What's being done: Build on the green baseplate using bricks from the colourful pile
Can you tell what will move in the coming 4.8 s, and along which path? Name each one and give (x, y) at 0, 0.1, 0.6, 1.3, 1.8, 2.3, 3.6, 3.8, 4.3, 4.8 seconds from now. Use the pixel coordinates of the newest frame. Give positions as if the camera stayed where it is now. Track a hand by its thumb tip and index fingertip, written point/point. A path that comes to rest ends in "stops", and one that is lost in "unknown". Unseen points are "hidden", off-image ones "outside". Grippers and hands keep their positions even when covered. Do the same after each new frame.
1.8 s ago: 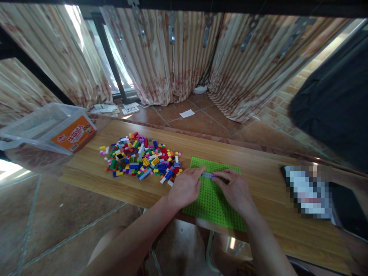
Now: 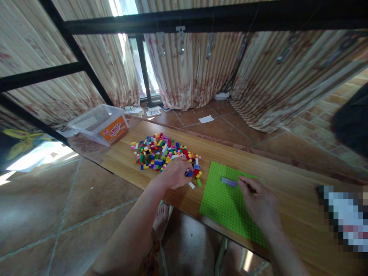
dark blue brick: (188, 172) (188, 173) (208, 175) (190, 158) (185, 158) (180, 156) (214, 176) (217, 176) (214, 182) (220, 179)
small orange brick: hidden hidden (211, 179) (211, 181) (206, 181) (202, 181) (202, 181) (202, 181) (202, 181) hidden
yellow and multicoloured brick cluster: hidden hidden hidden hidden hidden hidden hidden hidden (195, 164) (204, 169)
small purple brick: hidden hidden hidden hidden hidden hidden hidden hidden (202, 162) (211, 169)
left hand: (189, 178)/(192, 173) (189, 177)/(192, 172) (210, 184)/(208, 175) (195, 164)/(198, 159) (188, 162)/(190, 157) (183, 160)/(187, 159) (146, 157)/(148, 149) (150, 153)/(152, 147) (196, 166)/(199, 161) (205, 165)/(206, 168)
right hand: (240, 182)/(237, 179) (240, 181)/(236, 179) (215, 181)/(213, 176) (210, 183)/(205, 178) (200, 186)/(196, 178) (205, 180)/(203, 175) (214, 178)/(216, 175) (219, 175)/(219, 173) (212, 171)/(207, 168) (207, 174)/(208, 167)

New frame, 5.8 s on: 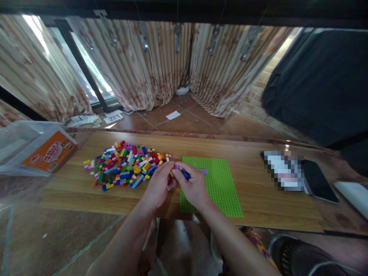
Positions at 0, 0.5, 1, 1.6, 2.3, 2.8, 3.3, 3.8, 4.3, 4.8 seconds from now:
dark blue brick: (185, 174) (184, 175) (181, 177) (177, 178) (181, 174) (178, 178) (179, 176) (178, 178) (178, 176) (184, 172)
yellow and multicoloured brick cluster: (173, 172) (171, 173) (169, 174) (155, 170) (166, 176) (159, 171) (164, 172) (160, 171) (162, 171) (170, 166)
small purple brick: (178, 167) (175, 168) (172, 169) (163, 173) (160, 184) (158, 192) (158, 192) (158, 192) (158, 192) hidden
left hand: (176, 163)/(175, 170) (169, 165)/(171, 171) (168, 166)/(169, 173) (154, 163)/(155, 170) (167, 167)/(165, 173) (157, 165)/(157, 170) (162, 167)/(164, 171) (158, 161)/(164, 167) (161, 158)/(168, 170) (172, 167)/(173, 167)
right hand: (174, 172)/(171, 165) (173, 170)/(169, 167) (173, 167)/(170, 168) (165, 176)/(168, 168) (169, 171)/(170, 174) (166, 175)/(165, 171) (166, 174)/(165, 172) (168, 175)/(167, 170) (167, 174)/(165, 168) (171, 168)/(170, 166)

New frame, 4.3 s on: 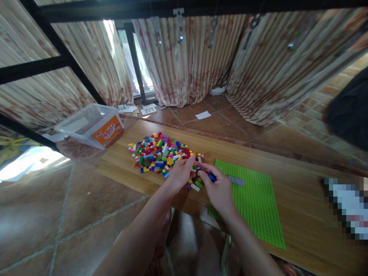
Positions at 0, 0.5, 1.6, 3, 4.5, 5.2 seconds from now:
dark blue brick: (212, 177) (218, 174) (216, 173) (211, 175) (259, 180) (250, 184)
yellow and multicoloured brick cluster: (195, 168) (205, 165) (200, 166) (196, 165) hidden hidden
left hand: (197, 155)/(200, 168) (208, 166)/(207, 167) (201, 166)/(199, 167) (199, 167)/(198, 169) (226, 186)/(231, 181) (230, 185)/(234, 177)
right hand: (200, 172)/(198, 165) (207, 167)/(203, 164) (205, 166)/(203, 166) (198, 169)/(197, 168) (257, 182)/(252, 177) (253, 187)/(250, 179)

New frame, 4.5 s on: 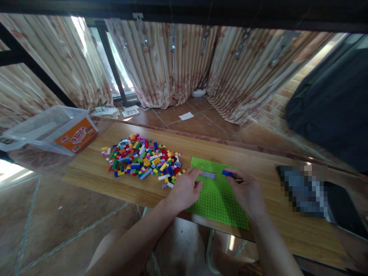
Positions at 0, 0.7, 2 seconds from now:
dark blue brick: (228, 173) (221, 177) hidden
left hand: (199, 182)/(204, 177) (204, 181)/(207, 173) (208, 186)/(218, 176)

